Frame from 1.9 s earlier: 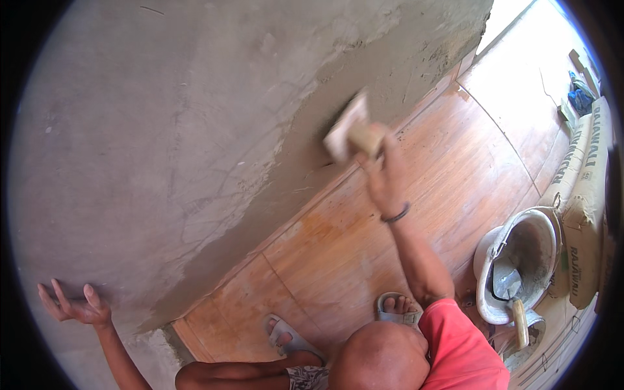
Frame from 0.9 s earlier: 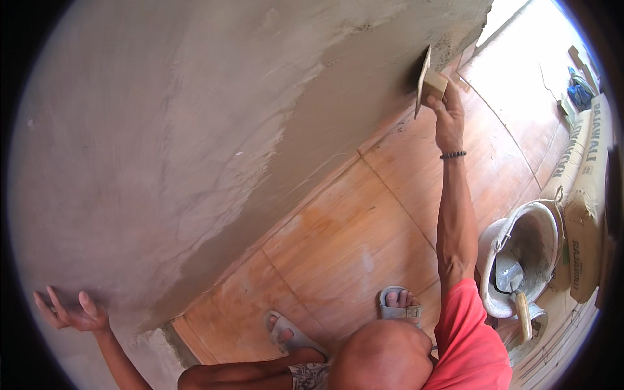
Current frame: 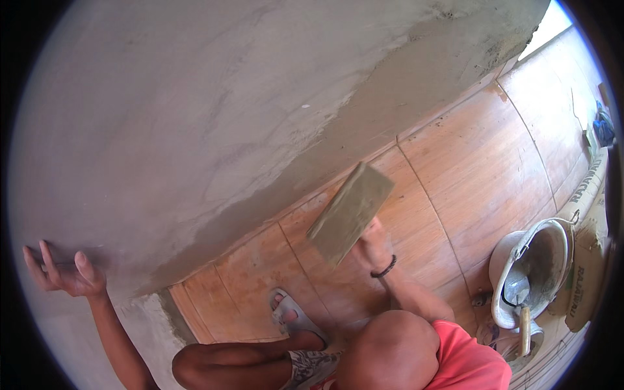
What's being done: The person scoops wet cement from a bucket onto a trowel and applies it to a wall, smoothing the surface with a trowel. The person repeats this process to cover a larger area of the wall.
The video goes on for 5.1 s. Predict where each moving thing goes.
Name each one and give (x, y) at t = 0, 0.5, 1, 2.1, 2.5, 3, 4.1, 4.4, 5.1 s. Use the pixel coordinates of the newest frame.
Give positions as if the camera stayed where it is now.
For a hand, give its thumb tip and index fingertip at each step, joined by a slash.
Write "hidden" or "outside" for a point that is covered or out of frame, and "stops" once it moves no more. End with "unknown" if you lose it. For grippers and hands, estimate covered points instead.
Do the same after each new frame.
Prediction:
rectangular plastering float with wooden handle: (351, 213) (351, 180) (340, 201) (421, 151) (377, 123) (312, 219) (318, 139) (236, 237) (338, 170)
right hand: (353, 225)/(347, 202) (355, 188)/(359, 175) (333, 230)/(349, 193) (424, 159)/(424, 148) (380, 144)/(391, 121) (322, 242)/(323, 202) (342, 165)/(347, 133) (261, 247)/(241, 229) (344, 180)/(350, 174)

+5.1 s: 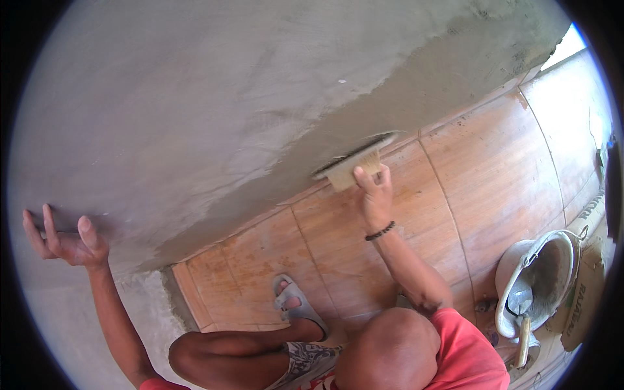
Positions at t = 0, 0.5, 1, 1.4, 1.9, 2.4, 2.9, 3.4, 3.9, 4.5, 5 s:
rectangular plastering float with wooden handle: (354, 159) (398, 168) (206, 205) (439, 142) (251, 171) (471, 111) (302, 121) (493, 112) (487, 99) (345, 67) (423, 158)
right hand: (360, 169)/(365, 164) (402, 174)/(407, 162) (245, 231)/(252, 181) (446, 139)/(444, 133) (286, 202)/(297, 145) (480, 116)/(477, 107) (330, 168)/(344, 110) (502, 120)/(497, 109) (495, 104)/(491, 96) (364, 128)/(400, 72) (433, 164)/(431, 152)

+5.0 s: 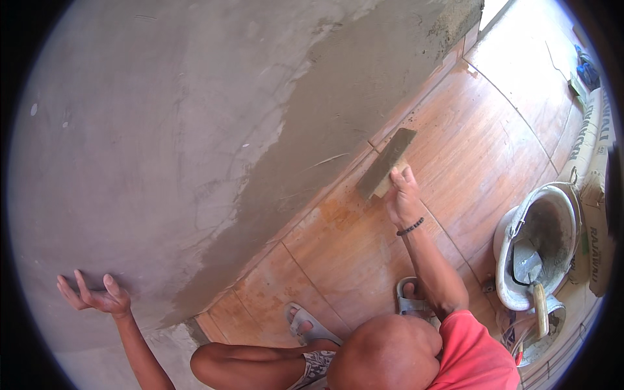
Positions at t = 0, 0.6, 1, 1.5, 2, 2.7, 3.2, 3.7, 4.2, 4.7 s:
rectangular plastering float with wooden handle: (386, 164) (222, 243) (332, 212) (266, 219) (400, 156) (402, 143) (453, 73) (393, 1) (433, 62) (451, 90)
left hand: (100, 273)/(74, 269) (101, 273)/(74, 270) (101, 275)/(74, 269) (101, 275)/(74, 272) (101, 271)/(74, 270) (99, 272)/(72, 272) (99, 273)/(72, 271) (101, 272)/(74, 273) (101, 271)/(74, 270) (142, 298)/(114, 285)
right hand: (395, 168)/(393, 156) (246, 261)/(247, 225) (339, 218)/(340, 202) (266, 237)/(278, 215) (409, 159)/(406, 143) (422, 153)/(395, 133) (468, 80)/(458, 69) (427, 15)/(443, 4) (444, 61)/(445, 62) (469, 112)/(448, 83)

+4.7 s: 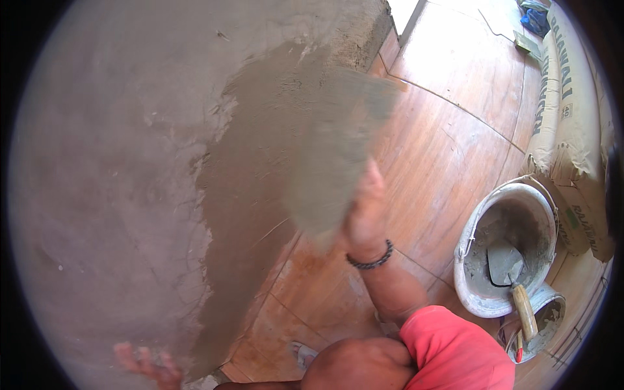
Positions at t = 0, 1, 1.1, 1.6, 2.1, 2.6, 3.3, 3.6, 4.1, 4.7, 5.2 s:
rectangular plastering float with wooden handle: (339, 151) (431, 200) (427, 188) (444, 160) (455, 156) (486, 168) (493, 196) (487, 193) (488, 192) (486, 182) (487, 182)
pointed trowel with wooden handle: (512, 282) (512, 282) (512, 282) (512, 282) (529, 287) (546, 257) (535, 251) (518, 240) (535, 242) (544, 255) (532, 227)
left hand: (160, 355)/(138, 348) (409, 186)/(431, 175) (400, 179)/(429, 170) (425, 168)/(441, 144) (438, 164)/(458, 148) (465, 170)/(480, 153) (483, 199)/(483, 180) (475, 191)/(476, 185) (472, 191)/(474, 180) (470, 184)/(479, 182) (468, 187)/(470, 170)
right hand: (357, 171)/(340, 139) (447, 235)/(423, 214) (445, 244)/(414, 226) (523, 303)/(533, 285) (533, 320)/(541, 302) (557, 285)/(558, 277) (543, 272)/(543, 273) (528, 263)/(528, 261) (547, 264)/(548, 265) (547, 292)/(550, 282) (535, 261)/(540, 241)

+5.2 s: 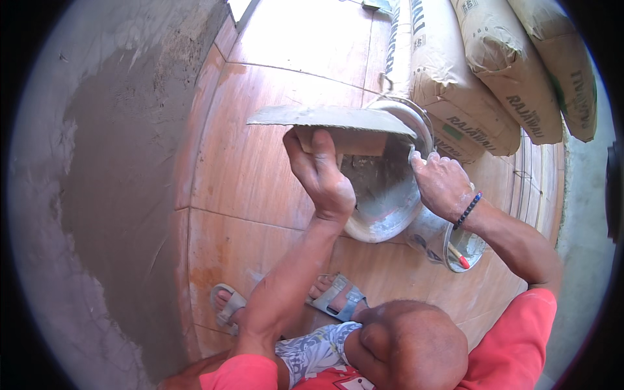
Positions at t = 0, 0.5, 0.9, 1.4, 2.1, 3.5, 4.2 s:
rectangular plastering float with wooden handle: (333, 122) (315, 128) (314, 129) (318, 123) (353, 138) (279, 114) (290, 144)
pointed trowel with wooden handle: (408, 152) (391, 168) (383, 183) (413, 187) hidden (381, 208) (429, 188)
left hand: (314, 133)/(314, 119) (300, 139)/(290, 121) (293, 141)/(291, 120) (298, 136)/(293, 112) (341, 150)/(319, 110) (259, 125)/(276, 105) (259, 147)/(290, 124)
right hand: (425, 179)/(422, 160) (409, 195)/(408, 181) (403, 212)/(402, 197) (425, 215)/(424, 191) (397, 212)/(400, 201) (411, 250)/(392, 236) (457, 249)/(431, 217)

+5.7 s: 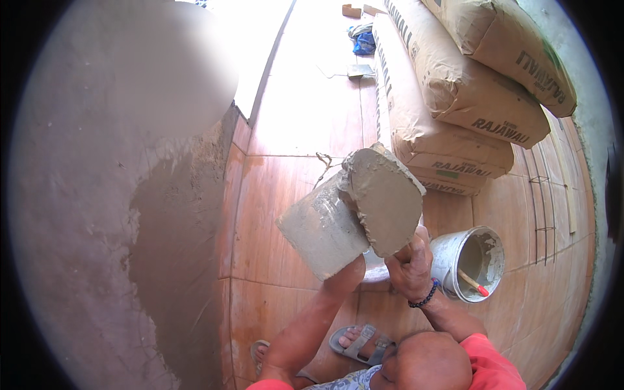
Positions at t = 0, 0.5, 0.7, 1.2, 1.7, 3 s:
rectangular plastering float with wooden handle: (343, 214) (340, 203) (321, 191) (313, 212) (296, 195) (326, 224)
pointed trowel with wooden handle: (392, 224) (393, 240) (395, 259) (364, 227) (395, 250) (406, 269)
left hand: (357, 238)/(355, 225) (350, 235)/(354, 218) (332, 223)/(325, 203) (330, 232)/(322, 214) (304, 219)/(287, 202) (312, 247)/(306, 210)
right hand: (389, 252)/(397, 229) (384, 258)/(386, 242) (387, 277)/(391, 262) (399, 277)/(372, 282) (414, 262)/(401, 272) (433, 207)/(427, 189)

